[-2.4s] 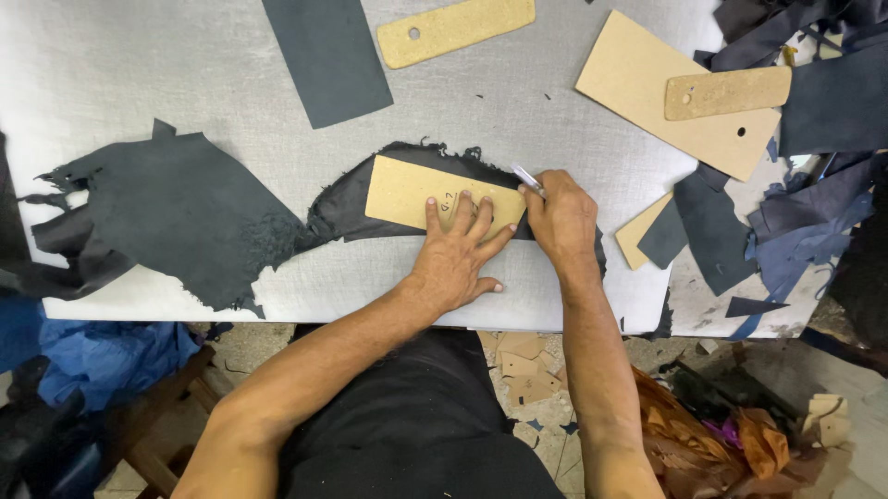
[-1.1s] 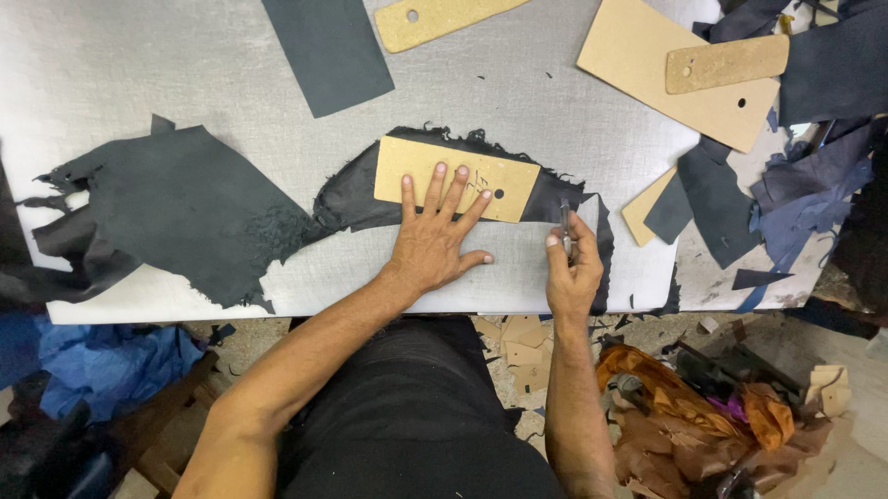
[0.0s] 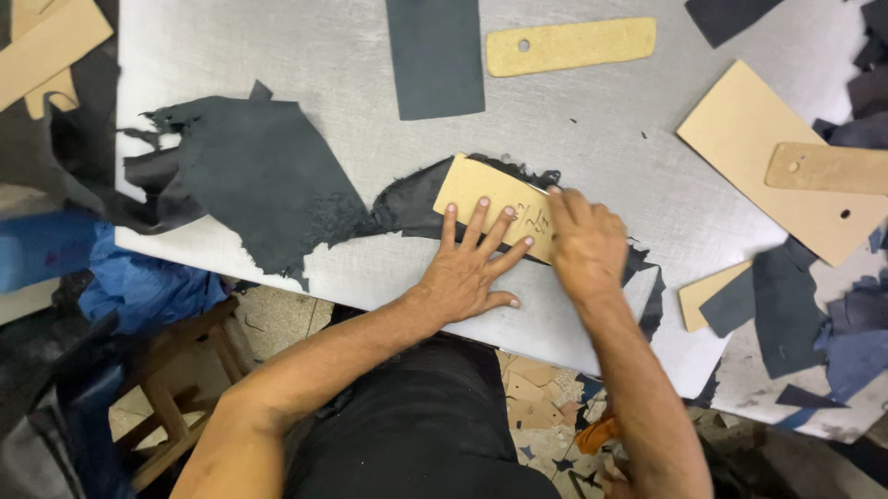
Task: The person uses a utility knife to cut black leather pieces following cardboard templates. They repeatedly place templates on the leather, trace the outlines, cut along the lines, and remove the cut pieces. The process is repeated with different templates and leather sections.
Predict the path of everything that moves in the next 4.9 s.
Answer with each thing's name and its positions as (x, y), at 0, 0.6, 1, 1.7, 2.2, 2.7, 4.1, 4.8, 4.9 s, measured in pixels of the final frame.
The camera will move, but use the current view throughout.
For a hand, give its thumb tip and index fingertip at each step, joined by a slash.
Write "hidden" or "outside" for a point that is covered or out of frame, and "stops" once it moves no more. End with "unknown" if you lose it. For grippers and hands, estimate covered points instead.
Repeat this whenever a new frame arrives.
metal utility knife: (545, 191) (590, 253) (611, 317) (436, 245) (466, 226) (588, 286) (701, 435) (558, 226) (548, 230)
cardboard template with hole and writing: (499, 207) (514, 215) (523, 218) (533, 231) (539, 228) (520, 216) hidden hidden hidden
dark green-gray leather panel: (787, 308) (787, 308) (787, 308) (787, 308) (787, 308) (787, 308) (786, 327) (504, 208) (501, 211)
black rectangular leather panel: hidden hidden hidden hidden hidden hidden (561, 237) (511, 219) (510, 219)
small black leather offcut: hidden (620, 259) (591, 306) hidden hidden hidden hidden hidden hidden
left hand: (520, 305)/(531, 239) (538, 273)/(574, 231) (523, 213)/(534, 213) (552, 229)/(546, 212) (508, 203)/(559, 216) (485, 191)/(547, 205) (715, 373)/(720, 360) (477, 184)/(479, 157) (474, 185)/(476, 160)
right hand: (561, 233)/(555, 193) (575, 272)/(590, 257) (618, 361)/(616, 363) (431, 255)/(442, 237) (467, 249)/(458, 218) (611, 314)/(602, 293) (722, 399)/(770, 415) (551, 231)/(568, 233) (544, 243)/(556, 244)

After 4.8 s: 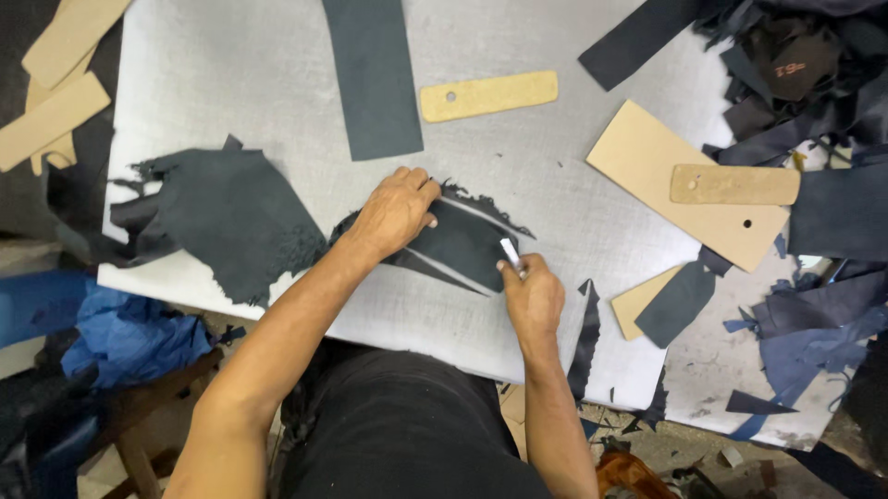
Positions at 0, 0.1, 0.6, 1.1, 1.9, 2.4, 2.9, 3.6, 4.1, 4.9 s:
metal utility knife: (512, 256) (503, 262) (681, 21) (700, 130) (557, 227) (492, 399) (355, 274) (621, 316) (618, 290) (630, 281)
large ragged black leather hide: (229, 222) (229, 222) (229, 222) (229, 222) (229, 222) (257, 214) (209, 226) (404, 232) (385, 247) (411, 219)
dark green-gray leather panel: (458, 241) (454, 245) outside outside stops
black rectangular leather panel: (455, 247) (454, 247) outside hidden hidden hidden hidden hidden hidden hidden
thin ragged leather strip: (483, 205) (483, 205) (483, 205) (483, 205) (557, 197) hidden hidden hidden hidden hidden
pointed black leather strip: (586, 337) (586, 337) (586, 337) (586, 337) (552, 288) hidden hidden hidden hidden hidden
left hand: (433, 222)/(433, 198) (431, 223)/(431, 200) outside outside (527, 350)/(529, 346) (229, 304)/(245, 286) (187, 266)/(183, 257) (496, 257)/(521, 204) (328, 216)/(323, 193) (263, 240)/(237, 245)
right hand: (505, 262)/(522, 263) (500, 273)/(512, 274) (635, 17)/(658, 12) (686, 112)/(692, 110) (556, 242)/(567, 240) (484, 404)/(489, 401) (344, 278)/(342, 262) (595, 319)/(606, 340) (587, 290)/(619, 285) (602, 282)/(635, 285)

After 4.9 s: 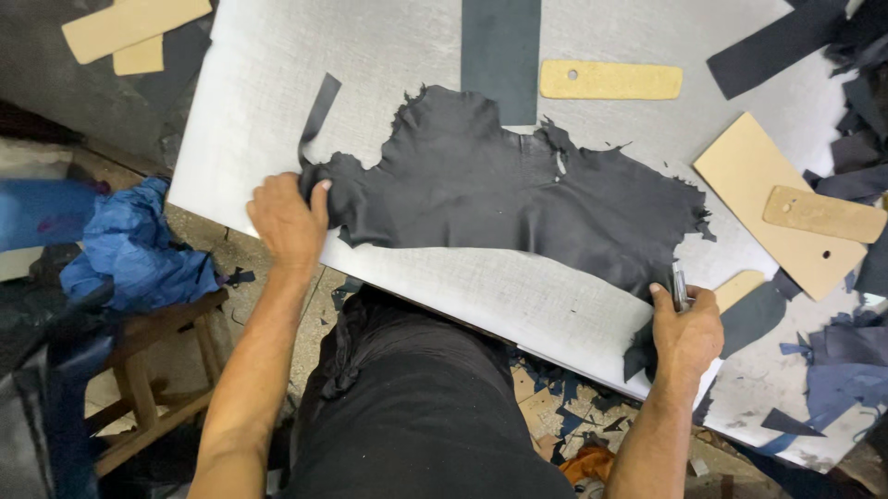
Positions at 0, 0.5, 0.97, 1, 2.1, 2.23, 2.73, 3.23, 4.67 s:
metal utility knife: (680, 288) (635, 300) (638, 306) (643, 307) (744, 225) stops
large ragged black leather hide: (486, 191) (440, 190) (425, 186) (428, 185) (426, 166) stops
left hand: (328, 187)/(299, 187) (257, 149)/(248, 127) (506, 265)/(497, 200) (515, 273)/(507, 206) (510, 213)/(532, 171) (518, 205)/(538, 170) (532, 164)/(531, 147) (531, 156)/(525, 138) outside
right hand: (659, 285)/(690, 294) (611, 303)/(629, 308) (617, 308)/(639, 307) (619, 309)/(641, 306) (562, 214)/(608, 176) (566, 216)/(612, 181) (480, 235)/(523, 201) (563, 173)/(608, 139) unknown

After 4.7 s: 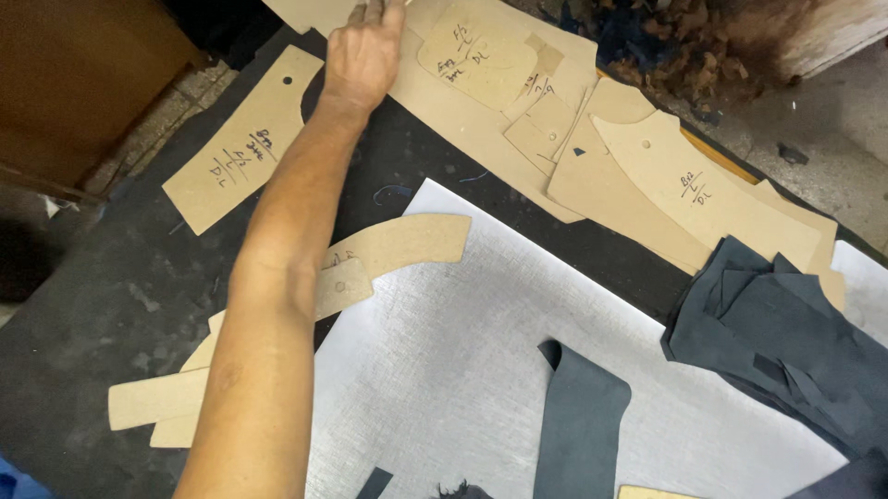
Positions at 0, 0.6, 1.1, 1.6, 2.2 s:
left hand: (402, 14)/outside (516, 115)/(481, 57) (445, 204)/(426, 186) outside outside

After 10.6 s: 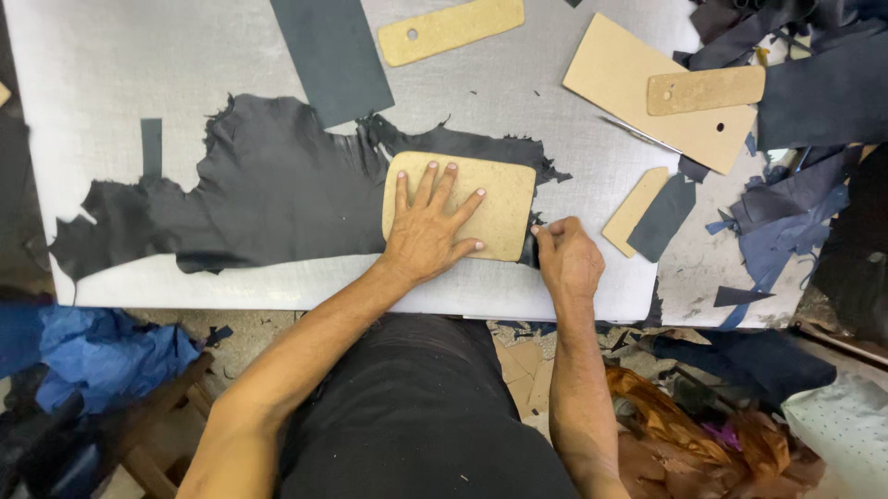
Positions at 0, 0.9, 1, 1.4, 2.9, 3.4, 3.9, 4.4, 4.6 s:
metal utility knife: (638, 133) (638, 133) (638, 133) (638, 133) (638, 133) (613, 117) (544, 147) (433, 145) (431, 150)
rounded rectangular cardboard template: (459, 205) (468, 210) (472, 208) (468, 200) (463, 199) (464, 199) (478, 196) stops
left hand: (480, 249)/(480, 194) (487, 252)/(489, 197) (488, 250)/(490, 193) (486, 240)/(487, 183) (416, 249)/(403, 221) (488, 242)/(472, 189) (503, 242)/(488, 186) (505, 244)/(490, 189) (502, 247)/(488, 198)
right hand: (539, 231)/(557, 232) (566, 164)/(576, 172) (569, 160)/(578, 170) (586, 166)/(594, 156) (522, 249)/(524, 236) (641, 137)/(635, 115) (564, 158)/(552, 137) (469, 149)/(445, 138) (468, 161)/(440, 142)

